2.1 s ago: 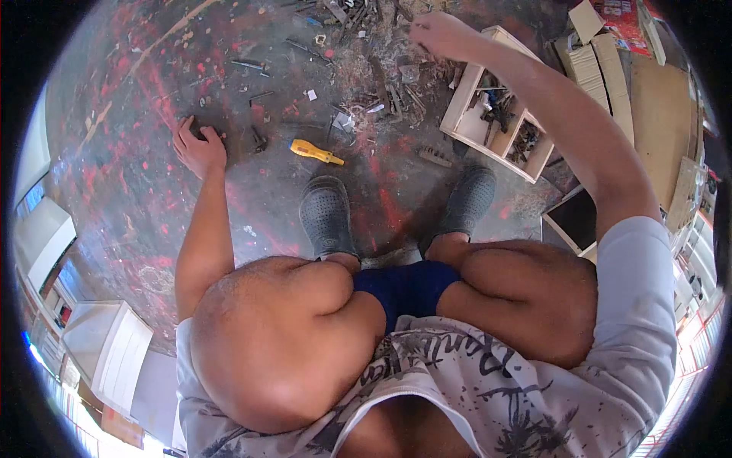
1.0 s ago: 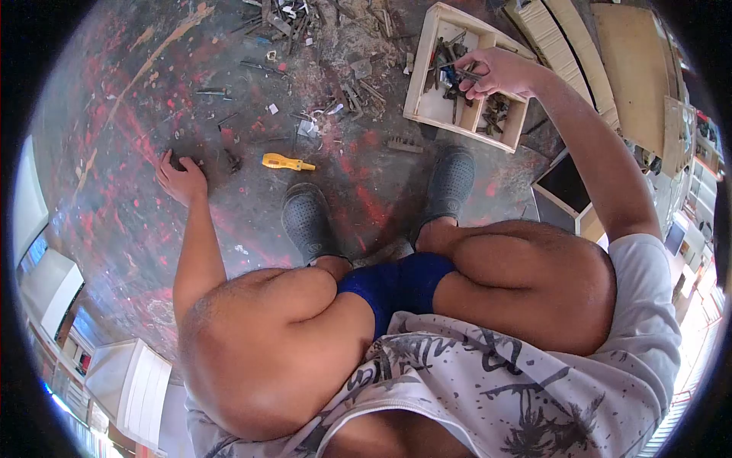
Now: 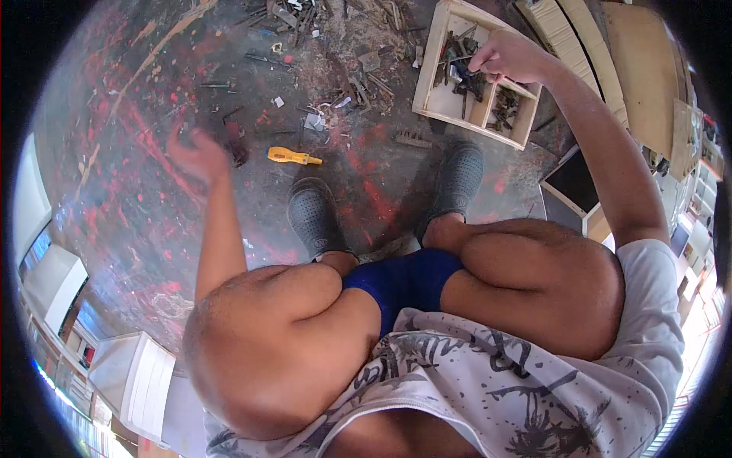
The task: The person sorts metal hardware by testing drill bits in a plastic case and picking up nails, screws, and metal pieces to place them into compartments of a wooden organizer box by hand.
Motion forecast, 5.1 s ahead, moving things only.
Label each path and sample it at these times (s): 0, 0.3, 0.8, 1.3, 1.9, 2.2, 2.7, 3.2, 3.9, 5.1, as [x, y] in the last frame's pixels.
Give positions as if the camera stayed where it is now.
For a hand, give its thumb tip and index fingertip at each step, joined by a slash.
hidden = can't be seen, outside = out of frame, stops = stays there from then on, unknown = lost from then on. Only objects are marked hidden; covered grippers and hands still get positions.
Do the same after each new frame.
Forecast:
plastic drill bit case: [413, 140] [413, 140] [408, 158] [367, 102] [357, 94] [363, 100] [369, 106] [367, 105] [389, 134] [393, 136]
small drill bit: hidden hidden [452, 71] [417, 97] [394, 107] [394, 115] hidden hidden hidden [407, 127]
left hand: [195, 129]/[180, 122] [387, 142]/[395, 122] [399, 160]/[403, 147] [365, 101]/[369, 92] [341, 87]/[349, 79] [349, 88]/[353, 80] [350, 95]/[355, 87] [350, 96]/[354, 87] [385, 136]/[383, 119] [382, 130]/[381, 110]
right hand: [484, 66]/[474, 66] [474, 61]/[464, 58] [462, 76]/[442, 69] [430, 95]/[416, 95] [411, 105]/[408, 96] [413, 110]/[409, 103] [412, 118]/[412, 110] [405, 106]/[407, 99] [434, 114]/[430, 109] [418, 125]/[427, 123]

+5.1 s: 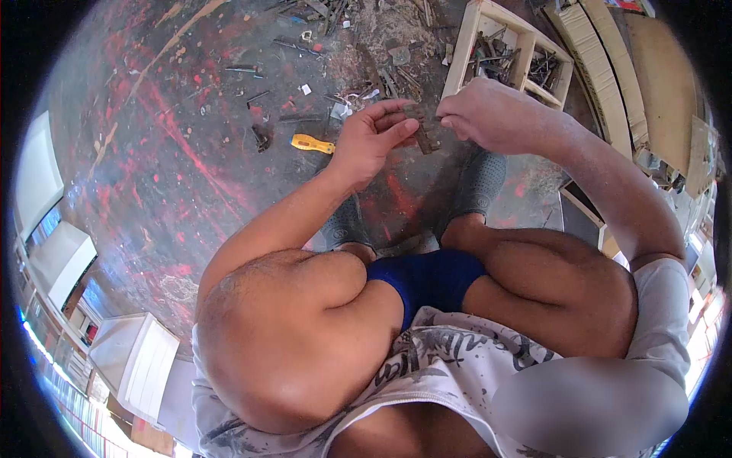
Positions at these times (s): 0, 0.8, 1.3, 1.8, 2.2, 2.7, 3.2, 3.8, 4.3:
plastic drill bit case: [421, 131] [423, 141] [420, 143] [313, 81] [204, 137] [216, 130] stops
small drill bit: [438, 121] [430, 133] [424, 132] hidden hidden hidden hidden hidden hidden
bunch of nails: hidden hidden hidden hidden hidden [399, 72] [404, 64] [401, 63] [476, 58]
left hand: [413, 123]/[411, 104] [419, 135]/[416, 115] [416, 136]/[409, 117] [315, 70]/[322, 66] [210, 121]/[195, 124] [225, 119]/[206, 117] stops
right hand: [449, 121]/[458, 120] [445, 140]/[456, 136] [427, 139]/[444, 142] [498, 87]/[512, 86] [411, 84]/[410, 74] [399, 81]/[399, 73] [403, 72]/[402, 63] [411, 70]/[423, 73] [485, 54]/[499, 64]

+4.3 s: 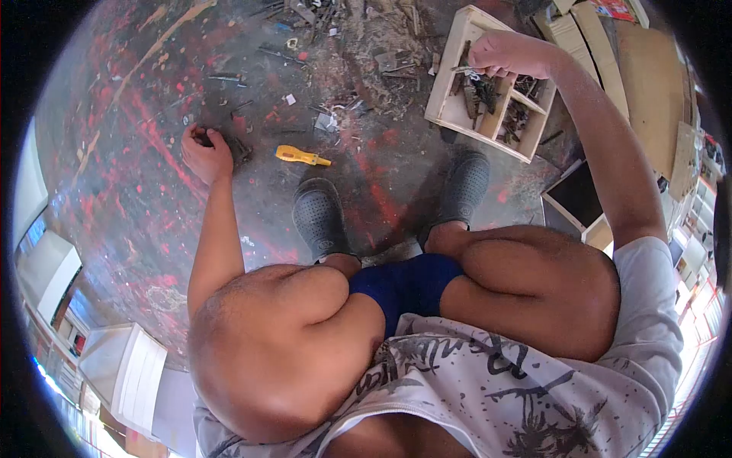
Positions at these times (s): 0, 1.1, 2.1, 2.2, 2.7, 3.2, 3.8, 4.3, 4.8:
hollow metal cylinder: hidden hidden hidden hidden hidden hidden hidden [390, 89] [439, 74]
right hand: [473, 66]/[487, 76] [465, 39]/[468, 31] [524, 63]/[516, 55] [537, 73]/[529, 63] [521, 32]/[523, 23] [425, 46]/[418, 36] [382, 98]/[371, 94] [396, 91]/[380, 93] [453, 80]/[449, 83]

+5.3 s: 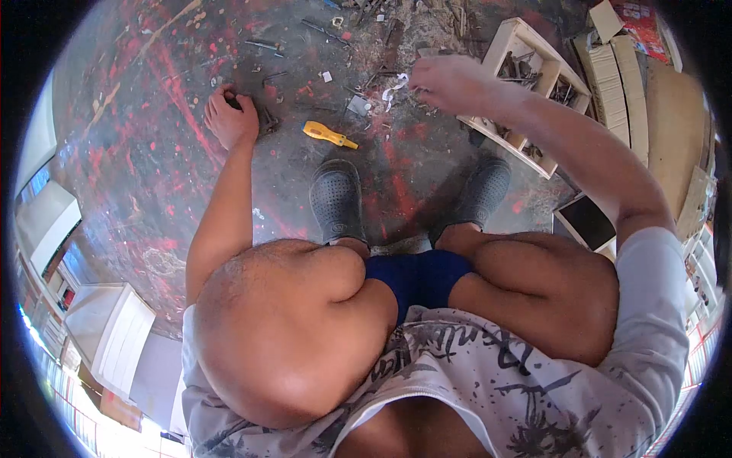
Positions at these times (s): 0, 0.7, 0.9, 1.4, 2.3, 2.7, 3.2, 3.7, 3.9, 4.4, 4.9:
long dark metal piece: hidden hidden hidden hidden [409, 56] [471, 54] [518, 87] hidden hidden hidden hidden
curled white strip: [395, 87] [395, 87] [395, 87] [395, 87] [416, 80] [470, 76] [509, 99] [538, 137] [539, 141] hidden hidden
right hand: [425, 95]/[418, 83] [504, 107]/[498, 103] [473, 73]/[472, 72] [397, 71]/[394, 61] [422, 54]/[395, 57] [483, 51]/[454, 47] [549, 91]/[533, 90] [556, 142]/[548, 135] [557, 135]/[551, 136] [535, 93]/[534, 92] [506, 125]/[501, 119]

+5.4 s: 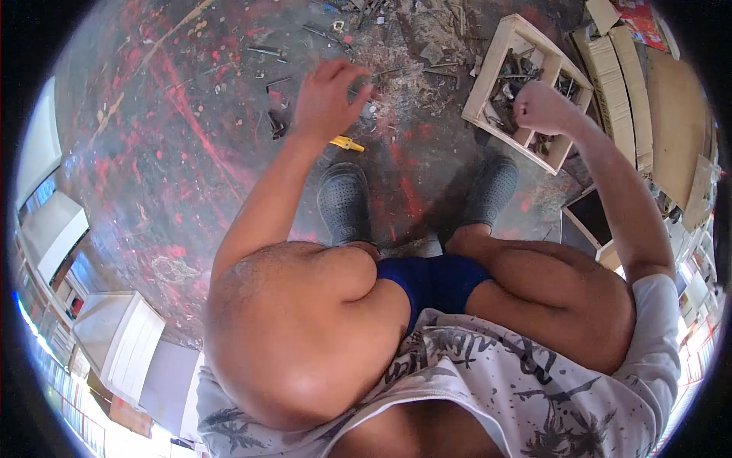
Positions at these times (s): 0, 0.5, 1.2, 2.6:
curled white strip: hidden [491, 112] [462, 162] [462, 162]
small metal fitting: hidden [361, 92] [435, 119] hidden
left hand: [366, 87]/[364, 72] [378, 94]/[375, 86] [431, 124]/[433, 115] [423, 166]/[421, 160]
right hand: [526, 119]/[527, 117] [503, 126]/[494, 113] [443, 139]/[436, 109] [548, 128]/[556, 130]

